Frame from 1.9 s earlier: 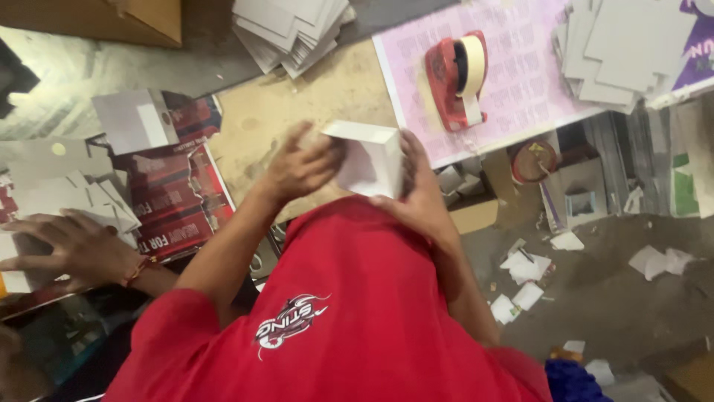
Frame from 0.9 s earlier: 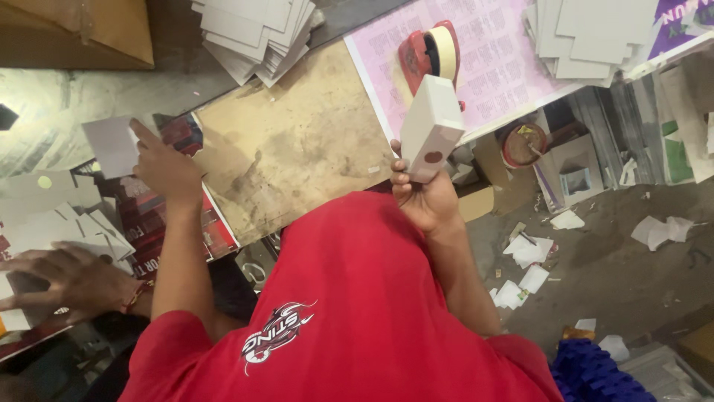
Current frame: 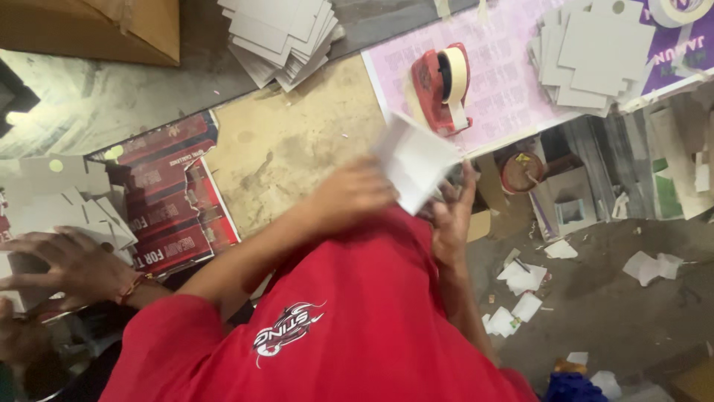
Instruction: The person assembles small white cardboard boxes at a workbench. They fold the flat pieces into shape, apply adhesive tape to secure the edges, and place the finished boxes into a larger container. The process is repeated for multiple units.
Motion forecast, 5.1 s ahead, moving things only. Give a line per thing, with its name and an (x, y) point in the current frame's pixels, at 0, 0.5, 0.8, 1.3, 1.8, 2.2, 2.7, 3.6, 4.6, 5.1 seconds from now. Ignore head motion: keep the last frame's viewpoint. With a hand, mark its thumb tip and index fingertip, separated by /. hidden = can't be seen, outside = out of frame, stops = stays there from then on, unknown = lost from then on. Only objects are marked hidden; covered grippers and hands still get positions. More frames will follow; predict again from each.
small grey-white cardboard box: (415, 162) (480, 202) (448, 193) hidden hidden hidden hidden hidden hidden hidden
white cardboard box blank: (278, 20) (278, 20) (278, 20) outside (325, 82) (341, 149) (349, 143) (341, 138) (320, 136) (320, 136)
left hand: (383, 203)/(392, 199) (351, 159)/(359, 151) (305, 68)/(291, 50) (284, 7)/outside (317, 79)/(323, 83) (339, 132)/(321, 123) (347, 141)/(353, 121) (323, 141)/(331, 125) (442, 93)/(497, 69) (426, 96)/(473, 69)
right hand: (435, 207)/(460, 173) (487, 206)/(466, 207) (432, 199)/(426, 203) (448, 221)/(449, 219) (352, 186)/(385, 137) (375, 133)/(373, 109) (362, 135)/(359, 116) (363, 133)/(361, 123) (452, 113)/(448, 115) (474, 152)/(476, 153)

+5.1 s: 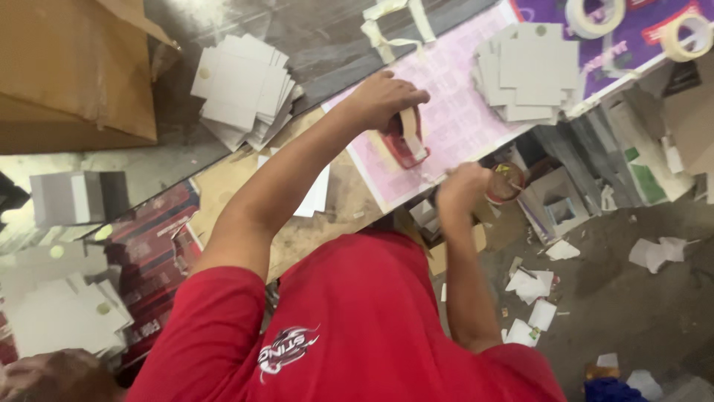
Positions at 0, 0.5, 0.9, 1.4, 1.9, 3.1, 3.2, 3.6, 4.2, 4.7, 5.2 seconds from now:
white cardboard box blank: (298, 184) (298, 184) (298, 184) (298, 184) (317, 178) (307, 175) (298, 177) (309, 172) stops
left hand: (391, 131)/(427, 101) (392, 130)/(427, 98) (392, 133)/(426, 107) (335, 129)/(350, 111) (302, 167)/(307, 161) (294, 181)/(280, 161) (287, 186)/(251, 165) (323, 184)/(315, 154) (319, 183)/(312, 156) stops
right hand: (448, 173)/(450, 174) (410, 145)/(428, 122) (429, 169)/(453, 150) (441, 224)/(464, 205) (327, 171)/(343, 120) (329, 165)/(315, 131) (328, 166)/(313, 131) (306, 169)/(314, 129) (300, 175)/(314, 128) stops

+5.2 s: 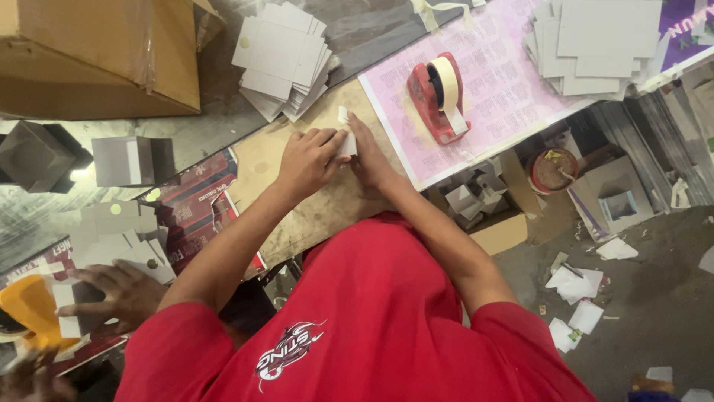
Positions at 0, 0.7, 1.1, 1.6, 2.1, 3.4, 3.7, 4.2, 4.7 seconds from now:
left hand: (348, 159)/(345, 131) (297, 126)/(300, 113) (339, 158)/(335, 131) (355, 163)/(352, 132) stops
right hand: (335, 148)/(347, 103) (344, 132)/(355, 97) (357, 137)/(351, 102) (342, 151)/(354, 108) (391, 143)/(409, 113) (357, 163)/(383, 104) (372, 156)/(401, 96) (365, 152)/(369, 93) (358, 146)/(364, 115)

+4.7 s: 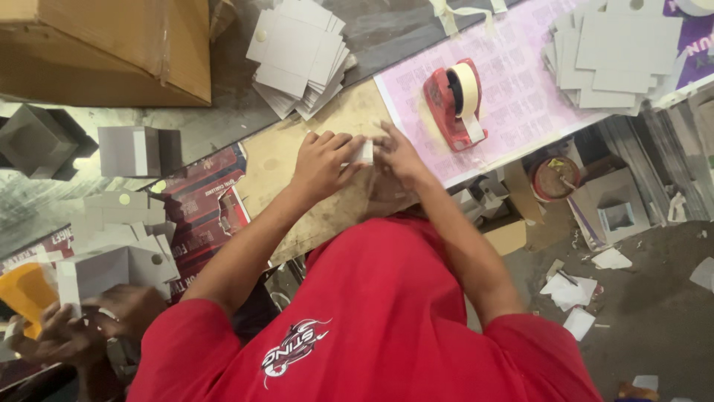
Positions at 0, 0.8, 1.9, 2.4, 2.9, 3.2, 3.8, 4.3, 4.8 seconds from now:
white cardboard box blank: (358, 153) (359, 163) (362, 170) (357, 170) (360, 170) (360, 166) stops
left hand: (364, 165)/(362, 137) (360, 189)/(354, 155) (368, 181)/(367, 154) (367, 179)/(359, 142) (367, 179)/(360, 137) (366, 179)/(362, 141) (369, 173)/(362, 147) stops
right hand: (367, 147)/(374, 115) (372, 171)/(373, 121) (380, 168)/(387, 131) (365, 165)/(367, 157) (369, 169)/(363, 165) (413, 150)/(411, 134) (480, 130)/(474, 135) (495, 142)/(514, 119) (473, 152)/(499, 138)

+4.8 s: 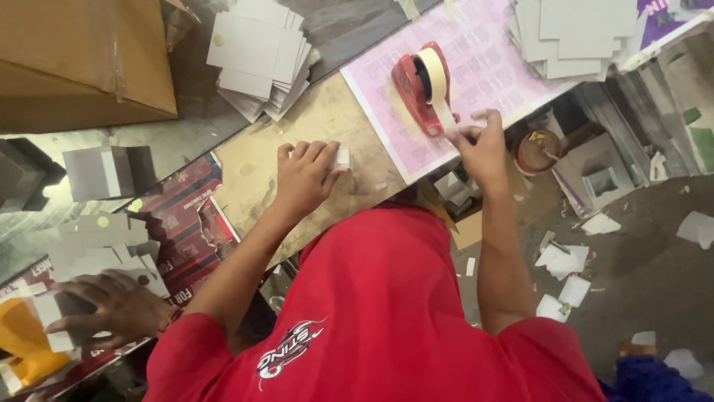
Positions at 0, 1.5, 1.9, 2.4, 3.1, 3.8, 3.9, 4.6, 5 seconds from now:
white cardboard box blank: (337, 160) (355, 146) (354, 147) (356, 149) (358, 149) (355, 153) (355, 152) (359, 150) (358, 147)
left hand: (344, 170)/(336, 144) (353, 163)/(356, 130) (358, 160)/(357, 131) (358, 160)/(358, 131) (361, 160)/(360, 131) (361, 163)/(360, 133) (361, 163)/(359, 133) (363, 162)/(360, 132) (366, 158)/(358, 129)
right hand: (451, 135)/(475, 118) (343, 147)/(367, 90) (338, 145)/(369, 91) (409, 131)/(439, 98) (389, 141)/(414, 91) (367, 148)/(373, 99) (364, 153)/(368, 107) (366, 137)/(372, 120) (374, 134)/(385, 115)

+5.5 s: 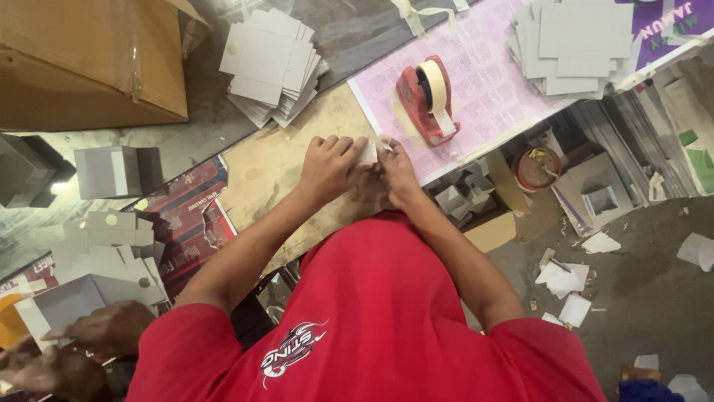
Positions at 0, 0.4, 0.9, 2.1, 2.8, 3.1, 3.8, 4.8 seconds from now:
white cardboard box blank: (363, 153) (362, 154) (337, 155) (353, 167) (354, 167) (356, 166) (357, 167) (490, 201)
left hand: (367, 165)/(364, 139) (368, 166)/(362, 141) (361, 203)/(349, 181) (360, 181)/(363, 152) (362, 181)/(363, 153) (363, 182)/(363, 150) (362, 180)/(364, 138) (293, 94)/(243, 69)
right hand: (376, 139)/(376, 131) (377, 148)/(391, 136) (362, 154)/(372, 117) (360, 160)/(361, 130) (365, 165)/(376, 128) (363, 167)/(377, 142) (361, 166)/(359, 163) (499, 218)/(500, 212)

